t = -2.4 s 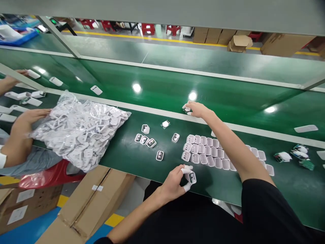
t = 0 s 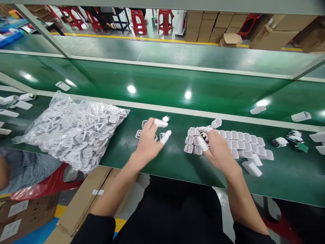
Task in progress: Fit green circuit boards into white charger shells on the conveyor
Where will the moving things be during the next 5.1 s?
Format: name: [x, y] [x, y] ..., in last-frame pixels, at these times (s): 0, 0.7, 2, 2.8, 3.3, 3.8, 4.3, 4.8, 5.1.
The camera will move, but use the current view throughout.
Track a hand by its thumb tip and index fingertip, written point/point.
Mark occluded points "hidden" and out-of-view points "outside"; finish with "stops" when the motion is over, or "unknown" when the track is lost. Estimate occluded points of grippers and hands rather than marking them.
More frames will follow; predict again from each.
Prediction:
green circuit board: [203, 136] [233, 134] [233, 140] [233, 141] [232, 141] [228, 137] [223, 138] hidden hidden
white charger shell: [216, 123] [216, 123] [219, 137] [222, 137] [223, 136] [221, 136] [223, 136] [235, 138] [235, 135]
left hand: [166, 130]/[167, 126] [190, 117]/[187, 111] [217, 143]/[231, 130] [218, 144]/[231, 130] [218, 144]/[232, 131] [217, 144]/[228, 131] [221, 145]/[222, 132] [223, 158]/[224, 130] [226, 151]/[213, 130]
right hand: [201, 138]/[198, 134] [229, 136]/[232, 124] [225, 150]/[243, 135] [226, 151]/[242, 136] [223, 150]/[241, 135] [223, 147]/[237, 131] [220, 147]/[225, 136] [224, 151]/[236, 132] [236, 144]/[225, 127]

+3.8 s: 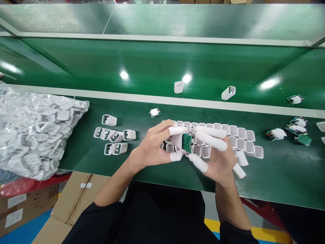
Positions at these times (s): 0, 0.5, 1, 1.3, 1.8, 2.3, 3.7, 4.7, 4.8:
white charger shell: [178, 141] [177, 142] [183, 152] [174, 152] [158, 154] [159, 141] [41, 77] stops
green circuit board: [154, 113] [154, 113] [154, 113] [154, 113] [154, 113] [154, 113] [160, 109] [172, 128] [171, 129]
white charger shell: [179, 87] [179, 87] [179, 87] [179, 87] [179, 87] [179, 87] [114, 82] [124, 128] [122, 129]
left hand: [182, 148]/[192, 131] [187, 148]/[186, 132] [181, 171]/[183, 132] [176, 168]/[167, 132] [163, 155]/[159, 128] [159, 148]/[156, 132] [120, 84]/[111, 81] [133, 141]/[92, 106] [130, 140]/[86, 106]
right hand: [187, 153]/[199, 135] [186, 151]/[185, 140] [183, 162]/[196, 137] [188, 159]/[184, 127] [169, 143]/[168, 125] [160, 128]/[160, 122] [156, 113]/[152, 111] [130, 156]/[98, 122] [130, 160]/[91, 130]

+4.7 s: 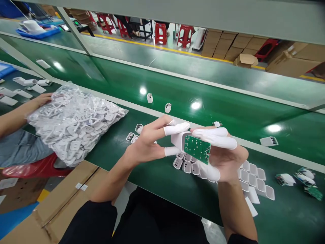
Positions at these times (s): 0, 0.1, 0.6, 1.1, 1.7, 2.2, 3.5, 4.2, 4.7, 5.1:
green circuit board: [197, 148] [196, 149] [193, 150] [192, 149] [190, 147] [181, 136] hidden hidden hidden hidden
white charger shell: [178, 140] [178, 140] [172, 142] hidden hidden [173, 138] hidden hidden hidden [177, 104]
left hand: [184, 150]/[193, 128] [184, 149]/[193, 127] [180, 145]/[190, 127] [180, 145]/[191, 127] [179, 145]/[192, 128] [185, 148]/[187, 126] [192, 155]/[178, 136] [182, 155]/[176, 137] [199, 136]/[186, 138] [167, 105]/[166, 105]
right hand: [189, 159]/[205, 137] [189, 162]/[204, 140] [188, 160]/[201, 141] [189, 158]/[201, 139] [186, 156]/[196, 136] [183, 153]/[186, 141] [197, 147]/[186, 128] [189, 136]/[184, 132] [199, 145]/[199, 131] [303, 133]/[258, 113]

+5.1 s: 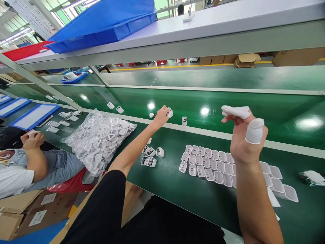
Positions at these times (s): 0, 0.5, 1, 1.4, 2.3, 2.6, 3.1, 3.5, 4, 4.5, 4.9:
white charger shell: [170, 113] [140, 125] stops
green circuit board: [152, 115] [149, 113] [147, 111] [157, 125] [205, 191] [229, 206] [211, 203] [207, 217] [213, 222] [213, 204] [201, 189]
left hand: [168, 115]/[167, 116] [152, 113]/[151, 109] [148, 114]/[147, 106] [177, 161]/[185, 155] [211, 201]/[204, 190] [202, 186]/[198, 179] [201, 182]/[197, 169] [195, 191]/[196, 184] [199, 204]/[200, 195] [198, 189]/[195, 183] [186, 179]/[180, 175]
right hand: [257, 120]/[226, 110] [255, 119]/[229, 113] [223, 120]/[213, 117] [178, 158]/[181, 153] [205, 200]/[207, 187] [235, 209]/[220, 191] [205, 187]/[202, 187] [198, 201]/[195, 201] [210, 204]/[211, 216] [203, 193]/[203, 190] [189, 188]/[196, 184]

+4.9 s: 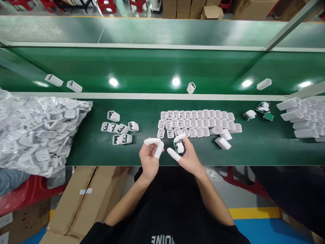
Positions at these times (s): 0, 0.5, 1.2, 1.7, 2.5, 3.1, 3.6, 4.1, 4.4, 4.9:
green circuit board: [179, 146] [204, 146] [189, 116] [176, 135] [169, 151] [168, 151] [168, 148] [165, 142] [163, 137] [170, 153]
white charger shell: [164, 115] [156, 116] [143, 106] [155, 141] [158, 147] [158, 147] [160, 146] [162, 144] [162, 142] [171, 155]
left hand: [165, 143]/[158, 141] [153, 121]/[160, 119] [135, 99]/[139, 105] [160, 150]/[152, 134] [164, 152]/[162, 134] [166, 153]/[163, 135] [170, 158]/[164, 136] [171, 155]/[165, 135] [170, 149]/[162, 134] unknown
right hand: [169, 150]/[174, 145] [194, 140]/[193, 140] [194, 108]/[182, 112] [172, 145]/[175, 127] [171, 163]/[173, 144] [170, 162]/[171, 144] [168, 158]/[170, 139] [166, 155]/[168, 132] [167, 150]/[163, 137] [178, 159]/[175, 144]

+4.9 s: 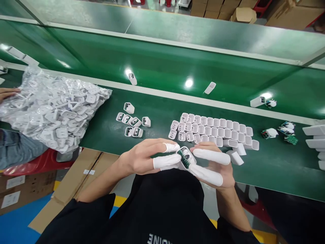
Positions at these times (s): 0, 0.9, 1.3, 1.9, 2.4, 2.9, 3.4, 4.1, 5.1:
white charger shell: [185, 160] [179, 149] [176, 140] [178, 133] [179, 133] [177, 132] [172, 138] [131, 148] [124, 127]
right hand: [191, 165]/[193, 151] [176, 162]/[182, 142] [178, 146]/[177, 136] [180, 127]/[175, 126] [177, 135]/[181, 130] [178, 132]/[181, 132] [171, 134]/[169, 133] [135, 146]/[131, 128] [121, 134]/[118, 122]

